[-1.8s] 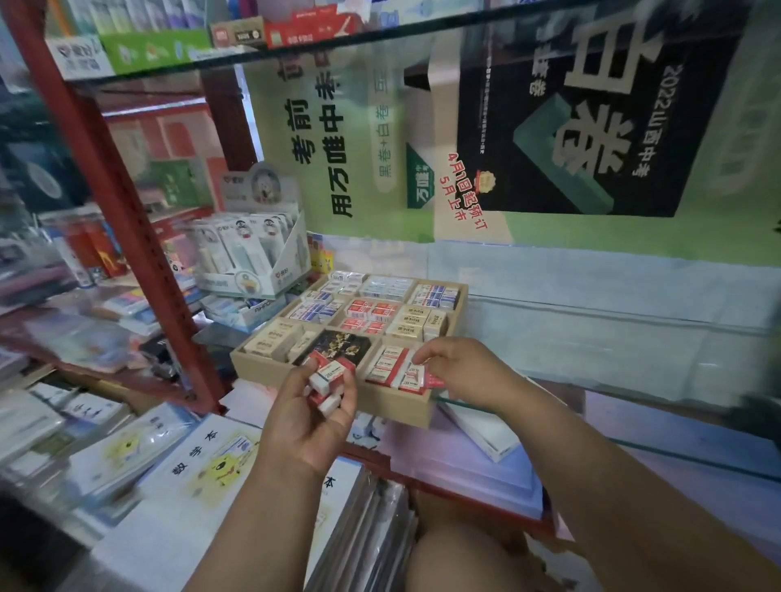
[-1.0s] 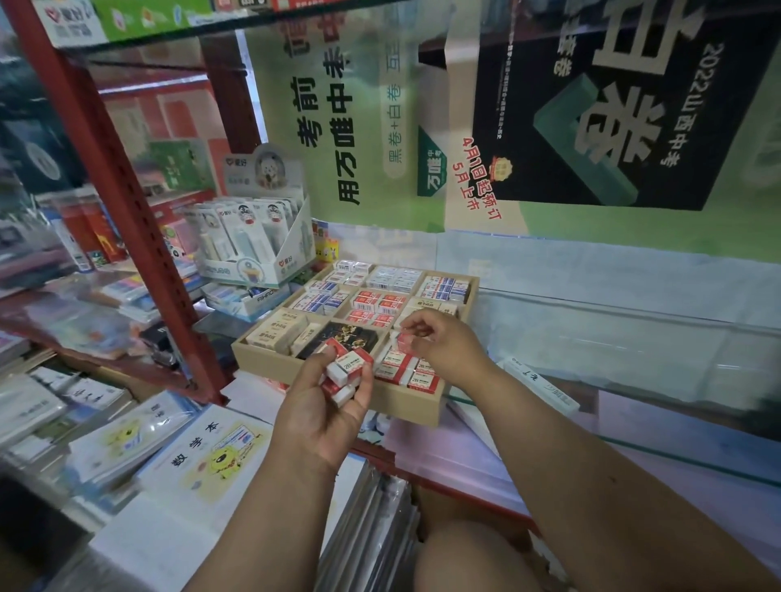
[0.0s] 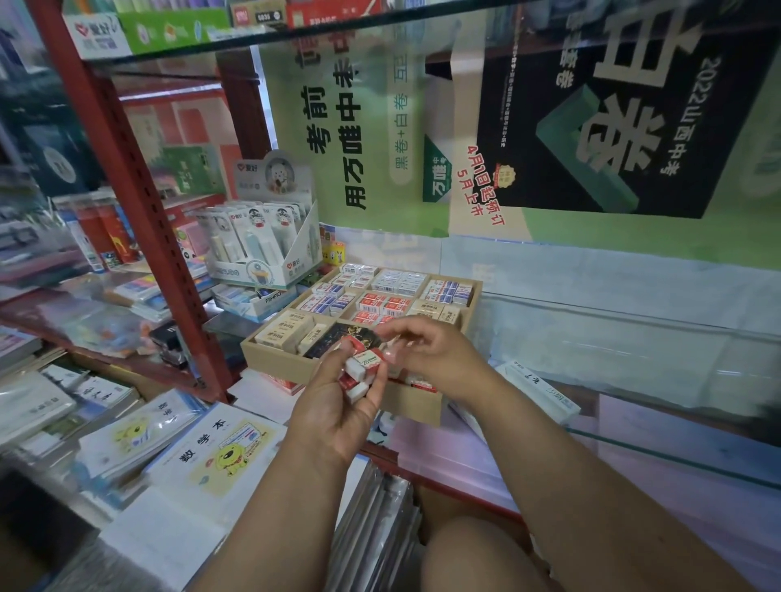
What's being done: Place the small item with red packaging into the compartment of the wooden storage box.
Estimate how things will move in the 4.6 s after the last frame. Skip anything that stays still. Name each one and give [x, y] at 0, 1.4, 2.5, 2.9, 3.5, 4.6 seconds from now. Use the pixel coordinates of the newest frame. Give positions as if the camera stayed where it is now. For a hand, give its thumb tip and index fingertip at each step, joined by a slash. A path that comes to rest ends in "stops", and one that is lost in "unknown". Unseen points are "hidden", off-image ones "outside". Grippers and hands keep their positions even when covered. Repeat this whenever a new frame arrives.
bunch of red-and-white erasers: [355, 378] [372, 376] [358, 395] [343, 388] [352, 382] [358, 397]
red-and-white eraser: [365, 361] [435, 349] hidden hidden hidden hidden
red-and-white eraser: hidden hidden hidden hidden [374, 369] [444, 332]
left hand: [357, 340]/[366, 338] [370, 347]/[380, 355] [363, 356]/[376, 364] [351, 376]/[353, 355] [364, 355]/[354, 347] [358, 367]/[366, 375]
right hand: [386, 354]/[376, 331] [452, 344]/[447, 350] [420, 346]/[425, 334] [410, 355]/[407, 351] [374, 377]/[370, 342] [440, 330]/[449, 322]

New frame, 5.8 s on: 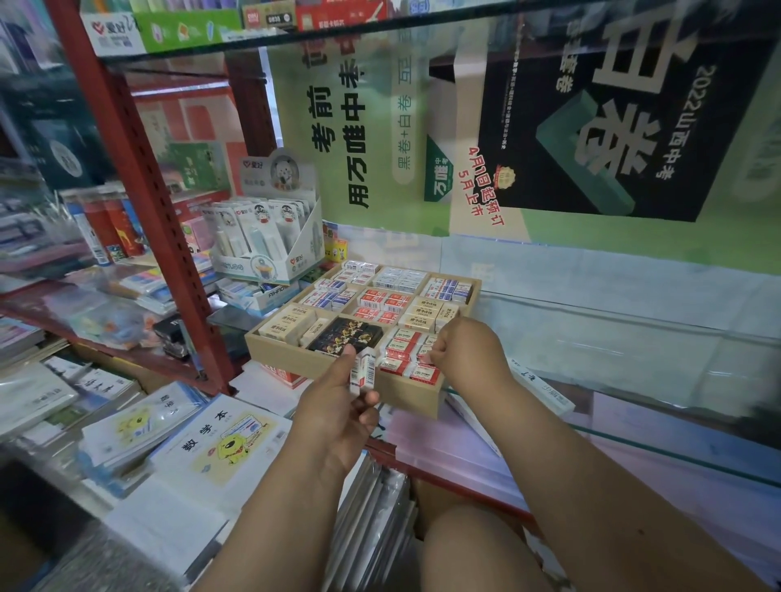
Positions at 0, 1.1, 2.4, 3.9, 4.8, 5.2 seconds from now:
bunch of red-and-white erasers: [362, 372] [376, 386] [374, 382] hidden hidden hidden
red-and-white eraser: hidden hidden hidden [354, 356] [387, 350] [406, 354]
left hand: [359, 347]/[367, 361] [378, 368]/[390, 360] [385, 352]/[393, 353] [354, 357]/[347, 344] [382, 337]/[401, 350] [376, 344]/[391, 348]
right hand: [432, 349]/[436, 352] [422, 344]/[415, 358] [404, 368]/[411, 340] [393, 346]/[394, 346] [379, 366]/[380, 332] [408, 363]/[409, 345]

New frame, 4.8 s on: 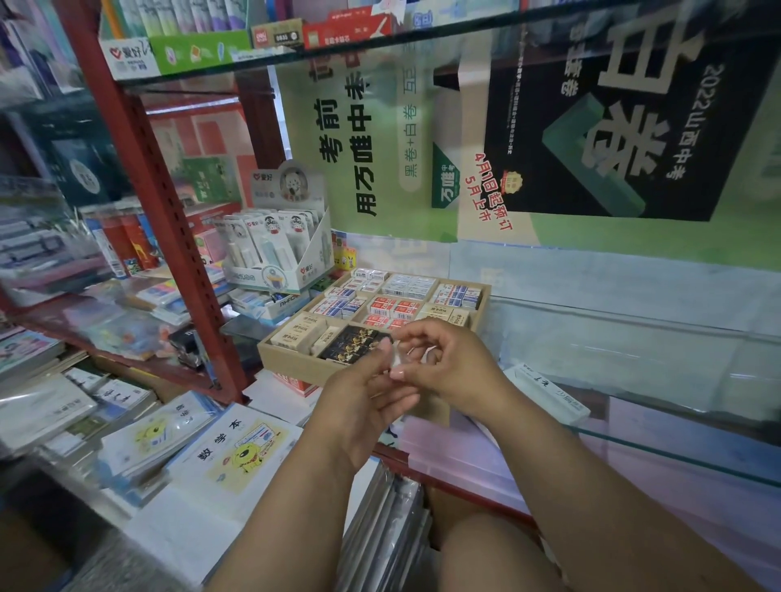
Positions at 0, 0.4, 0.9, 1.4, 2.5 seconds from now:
red-and-white eraser: [398, 358] [417, 361] [432, 372] stops
left hand: [393, 344]/[413, 357] [387, 351]/[402, 355] [394, 376]/[400, 362] [419, 391]/[420, 360] [417, 389]/[367, 334]
right hand: [390, 373]/[390, 339] [420, 370]/[420, 352] [436, 377]/[435, 370] [442, 366]/[435, 378] [435, 387]/[454, 339]

